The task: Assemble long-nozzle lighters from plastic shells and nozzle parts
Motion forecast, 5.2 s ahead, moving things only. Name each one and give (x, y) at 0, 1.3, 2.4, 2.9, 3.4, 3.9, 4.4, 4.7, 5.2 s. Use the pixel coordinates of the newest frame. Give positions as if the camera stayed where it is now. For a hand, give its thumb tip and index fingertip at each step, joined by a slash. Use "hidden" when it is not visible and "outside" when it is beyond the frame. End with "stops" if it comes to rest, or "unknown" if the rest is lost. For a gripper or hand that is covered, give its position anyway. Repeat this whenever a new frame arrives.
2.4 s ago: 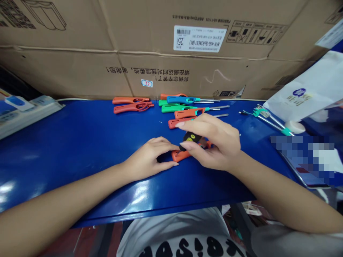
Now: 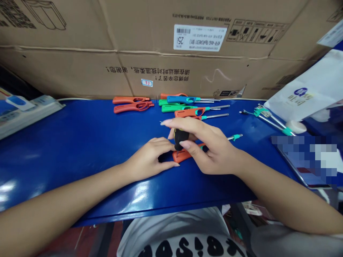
orange long-nozzle lighter: (189, 153) (182, 149) (181, 149) (174, 145) (173, 142) (173, 139) (173, 142) (173, 144) (174, 147)
black and yellow screwdriver: (181, 138) (219, 115) hidden (218, 126) stops
left hand: (180, 164)/(179, 156) (172, 159)/(174, 143) (174, 155)/(177, 147) (165, 151)/(170, 143) (166, 147)/(168, 142) (167, 144)/(170, 136) (170, 148)/(171, 144) (172, 152)/(172, 150) (168, 153)/(171, 147)
right hand: (184, 145)/(165, 126) (214, 121)/(217, 113) (203, 123)/(197, 121) (215, 136)/(211, 133) (211, 136)/(210, 136) (195, 138)/(193, 135) (193, 138)/(191, 137) (194, 141)/(192, 142) (193, 142)/(191, 143)

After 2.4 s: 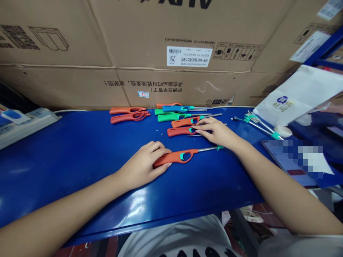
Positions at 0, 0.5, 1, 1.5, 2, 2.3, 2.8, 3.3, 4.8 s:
orange long-nozzle lighter: (177, 157) (170, 153) (169, 150) (169, 147) (169, 150) (170, 152) (170, 155) (172, 156) (188, 129)
left hand: (170, 163)/(173, 155) (161, 159)/(166, 151) (162, 156)/(164, 151) (163, 153)/(166, 145) (166, 156)/(167, 152) (168, 160)/(168, 158) (165, 162)/(167, 156) (166, 163)/(167, 154) (184, 134)/(179, 129)
right hand: (197, 131)/(191, 129) (209, 142)/(206, 140) (206, 143)/(205, 143) (190, 145)/(188, 143) (188, 146)/(186, 145) (189, 148)/(187, 149) (188, 150)/(187, 150) (189, 150)/(187, 152) (211, 126)/(209, 126)

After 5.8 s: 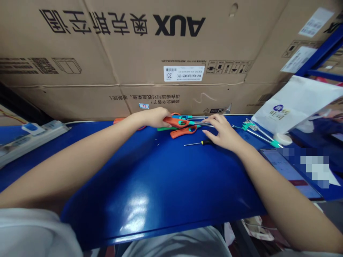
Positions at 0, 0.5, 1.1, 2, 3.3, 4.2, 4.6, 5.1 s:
red lighter shell half: (131, 127) (131, 127) (131, 127) (131, 127) (130, 124) (170, 166) stops
red lighter shell half: (131, 129) (131, 129) (131, 129) (131, 129) (130, 126) (170, 170) (171, 169) (173, 180)
left hand: (170, 127)/(167, 127) (172, 130)/(171, 123) (177, 137)/(182, 122) (178, 139)/(183, 120) (134, 131)/(127, 127) (164, 173)/(170, 162) (166, 174)/(170, 162) (168, 178)/(172, 164)
right hand: (204, 131)/(201, 123) (194, 150)/(190, 136) (193, 145)/(195, 126) (195, 142)/(192, 132) (192, 144)/(185, 135) (181, 174)/(177, 164) (179, 175)/(179, 163) (183, 183)/(186, 181)

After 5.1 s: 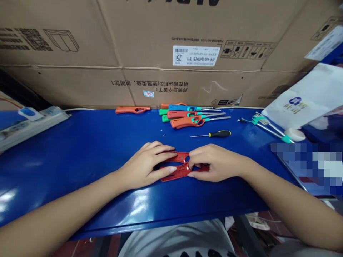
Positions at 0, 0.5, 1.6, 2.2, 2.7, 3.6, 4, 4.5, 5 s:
red lighter shell half: (177, 156) (177, 152) (167, 148) stops
red lighter shell half: (181, 172) (181, 172) (185, 166) (172, 163) stops
metal nozzle tube with wires and teal collar: (270, 131) (270, 131) (263, 128) (255, 108) (204, 143) (200, 148) (203, 151) (202, 150) (200, 153)
left hand: (175, 169)/(179, 156) (171, 170)/(179, 156) (164, 165)/(180, 163) (170, 175)/(182, 162) (169, 172)/(176, 162) (168, 156)/(167, 149) (171, 163)/(176, 158) (170, 159)/(179, 159) (168, 155)/(173, 150)
right hand: (191, 175)/(193, 173) (192, 164)/(189, 158) (245, 121)/(248, 118) (248, 108)/(247, 104) (194, 145)/(194, 142) (191, 155)/(195, 152) (192, 156)/(201, 156) stops

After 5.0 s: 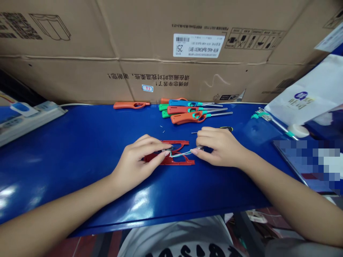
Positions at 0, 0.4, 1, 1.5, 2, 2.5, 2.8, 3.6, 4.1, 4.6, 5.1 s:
metal nozzle tube with wires and teal collar: (202, 149) (202, 151) (203, 154) (203, 159) (204, 158) (204, 157) (205, 157) (202, 158) (204, 157) (204, 156) (201, 157)
left hand: (168, 152)/(174, 146) (168, 155)/(176, 149) (168, 154)/(177, 150) (166, 157)/(174, 155) stops
right hand: (191, 151)/(202, 152) (189, 157)/(205, 155) (197, 160)/(199, 158) (201, 161)/(198, 167) (200, 161)/(201, 162) (196, 162)/(201, 160) (197, 161)/(203, 161) (191, 158)/(195, 160) (185, 166)/(181, 163) (190, 157)/(189, 158) (191, 160)/(188, 161)

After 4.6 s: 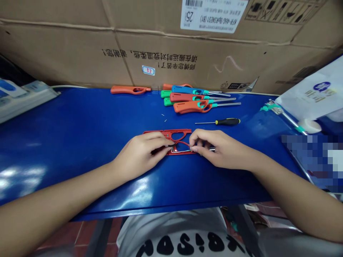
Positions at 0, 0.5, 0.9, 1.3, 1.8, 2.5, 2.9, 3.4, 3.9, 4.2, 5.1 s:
metal nozzle tube with wires and teal collar: (208, 148) (204, 149) (204, 149) (203, 148) (207, 147) (208, 145) (207, 144) (211, 144) (218, 143) stops
teal plastic trigger: hidden hidden hidden hidden hidden hidden hidden hidden hidden (272, 104) (194, 134)
left hand: (170, 148)/(175, 145) (169, 148)/(175, 145) (169, 149)/(176, 146) (169, 147)/(176, 146) (168, 153)/(177, 146) (167, 157)/(174, 153) (169, 156)/(172, 155) (169, 153)/(171, 153) (168, 154)/(173, 153) (168, 155)/(178, 151) (173, 151)/(178, 139)
right hand: (193, 149)/(191, 150) (194, 151)/(190, 152) (191, 151)/(188, 153) (190, 150)/(190, 153) (190, 149)/(182, 145) (191, 148)/(185, 146) (190, 149)/(183, 146) (189, 157)/(183, 147) (249, 108)/(250, 99) (257, 117)/(256, 109) (202, 138)/(195, 128)

